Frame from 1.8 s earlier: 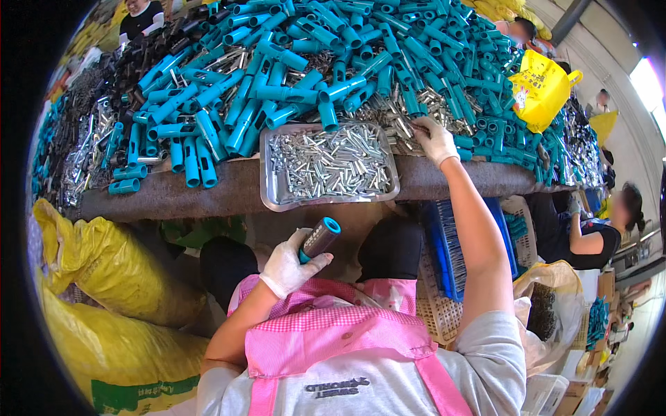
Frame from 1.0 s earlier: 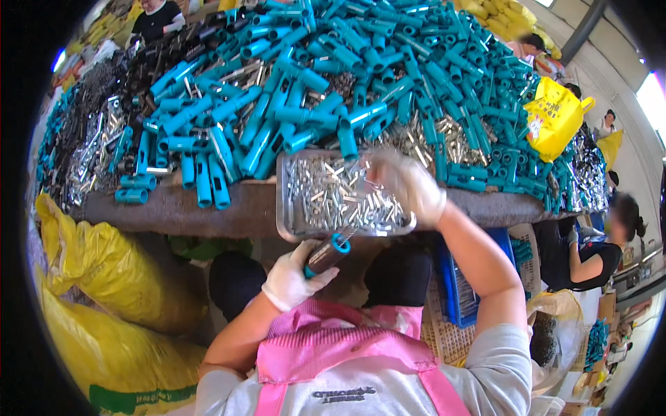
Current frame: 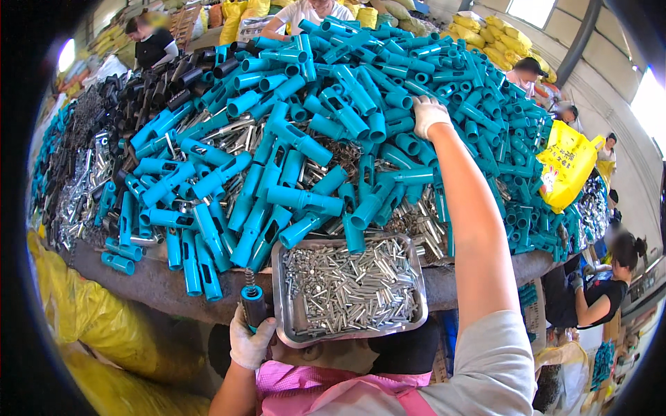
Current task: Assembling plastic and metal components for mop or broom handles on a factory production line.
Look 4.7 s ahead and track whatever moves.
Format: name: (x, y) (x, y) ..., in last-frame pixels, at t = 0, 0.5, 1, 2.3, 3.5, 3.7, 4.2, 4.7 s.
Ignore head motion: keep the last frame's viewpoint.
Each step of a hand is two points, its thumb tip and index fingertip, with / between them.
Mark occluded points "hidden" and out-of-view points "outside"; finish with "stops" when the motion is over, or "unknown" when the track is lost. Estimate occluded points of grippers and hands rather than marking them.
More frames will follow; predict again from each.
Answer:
teal tube with black grip and metal barrel: (254, 306) (254, 309) (250, 316) outside (319, 406) (329, 408) (312, 392) (328, 395)
teal pistol-shaped handle: hidden (423, 97) (464, 123) outside (375, 400) (388, 412) (367, 395) (381, 398)
left hand: (274, 319)/(262, 306) (273, 320)/(262, 308) (265, 330)/(254, 312) outside outside/(318, 394) outside/(327, 397) (320, 405)/(314, 387) (323, 405)/(322, 381)
right hand: (417, 122)/(413, 101) (419, 121)/(433, 103) (453, 128)/(458, 130) outside/(367, 412) (412, 369)/(388, 349) outside/(383, 394) outside (379, 404)/(368, 384)

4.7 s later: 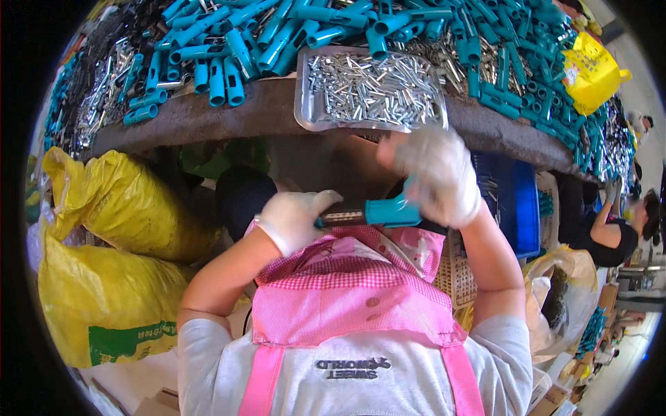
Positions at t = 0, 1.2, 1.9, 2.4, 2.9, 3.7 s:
teal tube with black grip and metal barrel: (339, 218) (327, 188) (332, 199) (321, 210) (316, 212) (314, 203)
teal pistol-shaped handle: (398, 210) (308, 238) (276, 210) (251, 205) (237, 196) (238, 195)
ribbed metal end cap: hidden hidden (387, 171) (393, 191) (374, 205) (377, 195)
left hand: (332, 231)/(336, 198) (328, 171)/(345, 166) (348, 207)/(358, 190) (345, 212)/(349, 189) (334, 215)/(342, 195) (335, 208)/(338, 188)
right hand: (396, 200)/(386, 156) (441, 66)/(442, 55) (405, 176)/(391, 167) (388, 204)/(380, 180) (375, 206)/(367, 183) (380, 207)/(370, 178)

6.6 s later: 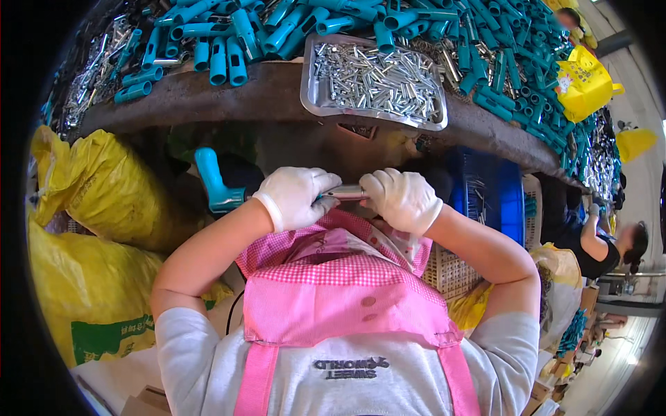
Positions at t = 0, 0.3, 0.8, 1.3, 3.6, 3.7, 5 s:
teal tube with black grip and metal barrel: (302, 196) (296, 193) (293, 159) (350, 226) hidden hidden (375, 205)
teal pistol-shaped handle: (216, 185) (215, 178) (311, 207) (364, 236) hidden hidden (414, 221)
ribbed metal end cap: (367, 192) (370, 190) (266, 80) hidden hidden hidden (317, 184)
left hand: (326, 202)/(336, 184) (325, 201)/(335, 181) (284, 139)/(291, 126) (333, 224)/(331, 221) (316, 175)/(318, 187) (318, 177)/(318, 188) (362, 210)/(370, 196)
right hand: (360, 204)/(369, 186) (362, 198)/(365, 183) (345, 222)/(340, 175) (351, 243)/(355, 221) (328, 207)/(331, 208) (329, 208)/(331, 208) (418, 243)/(428, 227)

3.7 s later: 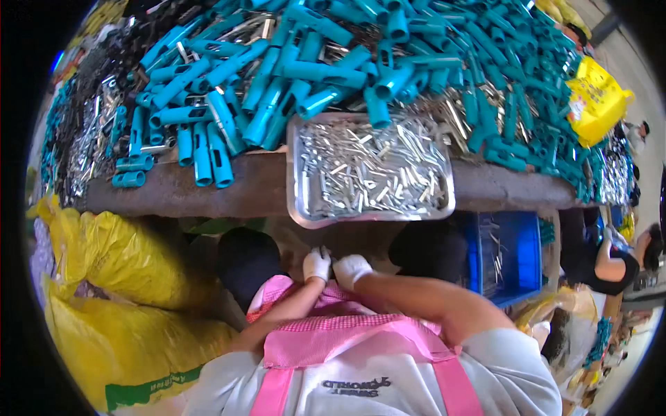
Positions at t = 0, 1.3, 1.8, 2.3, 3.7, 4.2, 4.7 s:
teal tube with black grip and metal barrel: hidden (383, 281) (402, 402) hidden hidden hidden hidden
teal pistol-shaped handle: hidden (423, 291) outside hidden hidden hidden hidden
ribbed metal end cap: hidden (323, 269) (426, 374) hidden hidden hidden hidden
left hand: (327, 245)/(328, 254) (371, 284)/(377, 269) (421, 336)/(424, 323) (404, 319)/(413, 307) (158, 141)/(153, 130) (195, 53)/(189, 55) (215, 107)/(214, 102)
right hand: (339, 277)/(342, 275) (426, 315)/(437, 296) outside (372, 412)/(370, 408) (451, 139)/(449, 131) (454, 143)/(454, 138) (308, 156)/(305, 72)

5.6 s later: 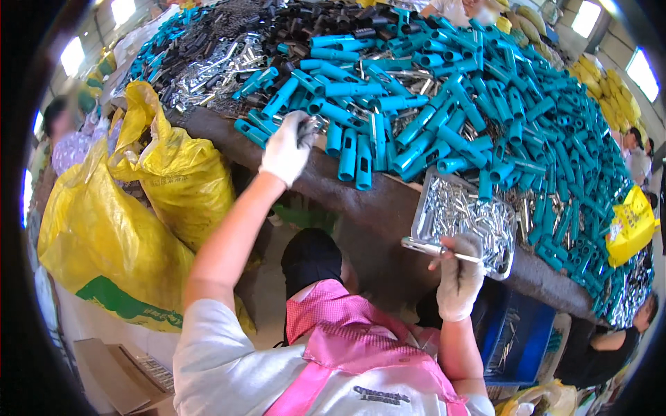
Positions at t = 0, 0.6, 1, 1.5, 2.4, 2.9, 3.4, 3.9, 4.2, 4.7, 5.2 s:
slotted metal cylinder with rod: (435, 250) (421, 271) (431, 287) (450, 310) (429, 302) (441, 307) (419, 301) (412, 317) (415, 321) (414, 328) (416, 318)
thin flat-tipped metal pin: hidden hidden hidden hidden hidden (513, 315) (480, 295) (459, 314) (454, 324) (448, 324) (438, 312)
left hand: (311, 135)/(309, 123) (407, 253)/(412, 249) (440, 287)/(444, 272) (449, 312)/(451, 303) (428, 299)/(431, 296) (441, 305)/(444, 299) (417, 296)/(427, 290) (410, 317)/(418, 311) (413, 321)/(422, 317) (417, 327)/(426, 322) (420, 317)/(425, 313)
right hand: (444, 254)/(445, 245) (452, 297)/(460, 295) (460, 310)/(446, 311) (474, 305)/(470, 301) (499, 290)/(499, 293) (516, 320)/(518, 314) (488, 314)/(488, 307) (466, 320)/(466, 311) (453, 329)/(453, 321) (447, 329)/(449, 322) (453, 309)/(446, 303)

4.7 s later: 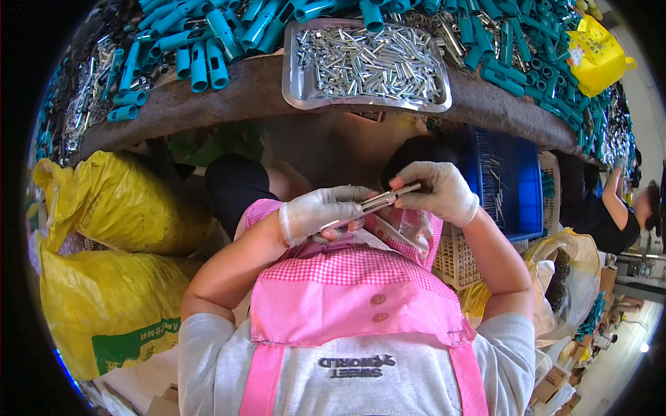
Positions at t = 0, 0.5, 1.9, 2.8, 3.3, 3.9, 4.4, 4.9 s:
slotted metal cylinder with rod: (360, 210) (356, 197) (336, 168) (340, 150) (339, 177) (315, 158) (330, 160) (327, 193)
thin flat-tipped metal pin: (400, 191) (380, 181) hidden hidden hidden hidden hidden hidden
small metal spring: hidden hidden hidden (424, 63) (356, 149) (340, 123) hidden hidden
teal slotted plastic tube: hidden hidden (393, 5) (393, 5) (393, 5) (393, 5) (384, 111) (371, 168)
left hand: (359, 209)/(375, 198) (356, 194)/(366, 188) (330, 172)/(341, 155) (332, 148)/(345, 136) (337, 177)/(344, 161) (308, 159)/(314, 155) (314, 157)/(320, 152) (326, 186)/(339, 177)
right hand: (401, 198)/(399, 188) (399, 170)/(388, 166) (468, 26)/(473, 8) (437, 66)/(424, 60) (361, 151)/(346, 143) (411, 14)/outside (400, 109)/(363, 99) (385, 165)/(365, 129)

